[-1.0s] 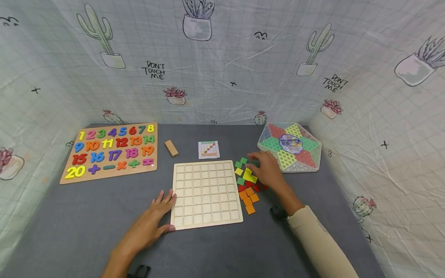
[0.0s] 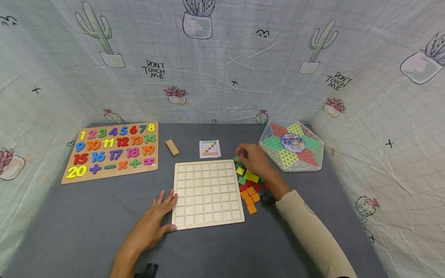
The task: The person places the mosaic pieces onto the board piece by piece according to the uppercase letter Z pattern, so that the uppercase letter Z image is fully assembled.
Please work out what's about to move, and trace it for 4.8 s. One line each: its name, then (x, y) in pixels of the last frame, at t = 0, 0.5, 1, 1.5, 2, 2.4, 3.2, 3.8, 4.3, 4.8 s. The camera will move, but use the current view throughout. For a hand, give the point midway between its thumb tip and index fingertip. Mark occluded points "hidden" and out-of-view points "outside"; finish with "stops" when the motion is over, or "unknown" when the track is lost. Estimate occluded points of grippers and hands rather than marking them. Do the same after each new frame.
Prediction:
green square tile: (237, 158) (209, 164) (192, 167) stops
green square tile: (240, 164) (240, 164) (240, 164) (240, 164) (240, 164) (240, 164) (226, 164) (202, 166) (197, 168) (197, 167)
right hand: (234, 158) (209, 164) (192, 167) (189, 168) (214, 163) (236, 163) (224, 163) (201, 166) (196, 167) (208, 163)

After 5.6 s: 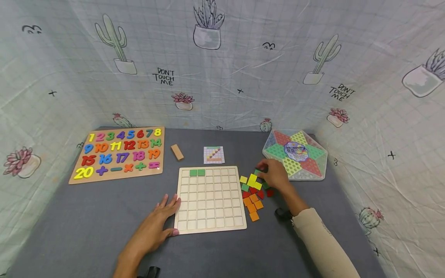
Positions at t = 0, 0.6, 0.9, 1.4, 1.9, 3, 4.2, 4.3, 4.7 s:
green square tile: (257, 172) (257, 171) (250, 169) (228, 170) (211, 172) stops
green square tile: (266, 186) (266, 186) (266, 186) (266, 186) (266, 186) hidden (265, 185) (264, 183) (252, 176)
right hand: (256, 171) (255, 171) (248, 169) (226, 169) (210, 170) (234, 174) (264, 185) (264, 182) (252, 176)

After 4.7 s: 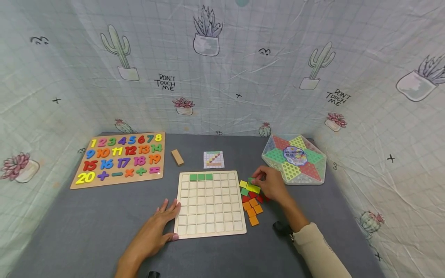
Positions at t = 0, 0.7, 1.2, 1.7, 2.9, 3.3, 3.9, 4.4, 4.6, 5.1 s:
green square tile: (251, 181) (219, 177) stops
green square tile: (245, 192) (245, 192) (245, 192) (245, 192) (247, 192) (240, 184) (227, 176) stops
right hand: (251, 180) (219, 176) (215, 175) (220, 177) (246, 192) (240, 182) (225, 174) (225, 176) (230, 177) (244, 195)

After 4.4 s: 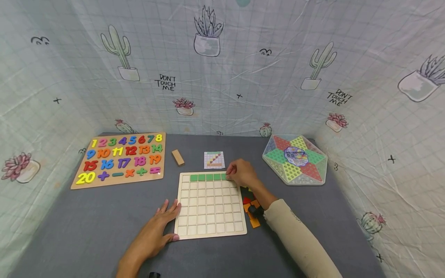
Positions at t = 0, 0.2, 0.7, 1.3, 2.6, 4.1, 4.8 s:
red quarter-circle tile: (246, 201) (246, 201) (246, 201) (247, 198) (225, 184) stops
yellow square tile: (243, 183) (243, 183) (243, 183) (243, 183) hidden (228, 183) (217, 184)
right hand: (226, 177) (231, 177) (244, 196) (244, 198) (221, 183) (227, 182) (217, 184)

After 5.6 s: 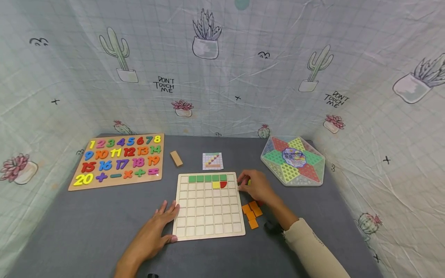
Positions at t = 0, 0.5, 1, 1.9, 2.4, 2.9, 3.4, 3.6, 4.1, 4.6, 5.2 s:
red quarter-circle tile: hidden (254, 196) (249, 198) (218, 194) stops
yellow square tile: (251, 183) (251, 183) (251, 183) (251, 183) (251, 183) (252, 183) (252, 183) (251, 184) (239, 183) (219, 189) (208, 193)
right hand: (237, 186) (253, 197) (247, 200) (216, 193) (214, 192) (234, 183) (250, 184) (249, 184) (237, 182) (219, 189) (207, 193)

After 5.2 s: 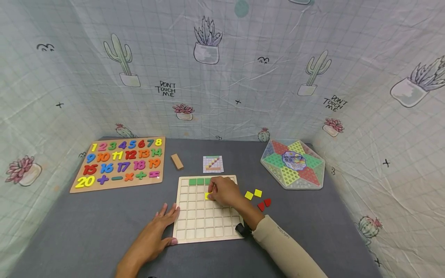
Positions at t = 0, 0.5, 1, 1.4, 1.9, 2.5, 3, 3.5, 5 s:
red quarter-circle tile: (261, 206) hidden hidden hidden (260, 206) (240, 202) (218, 204) (208, 204) (208, 204)
right hand: (207, 195) (216, 193) (241, 197) (255, 204) (258, 207) (238, 203) (216, 204) (207, 203) (246, 197)

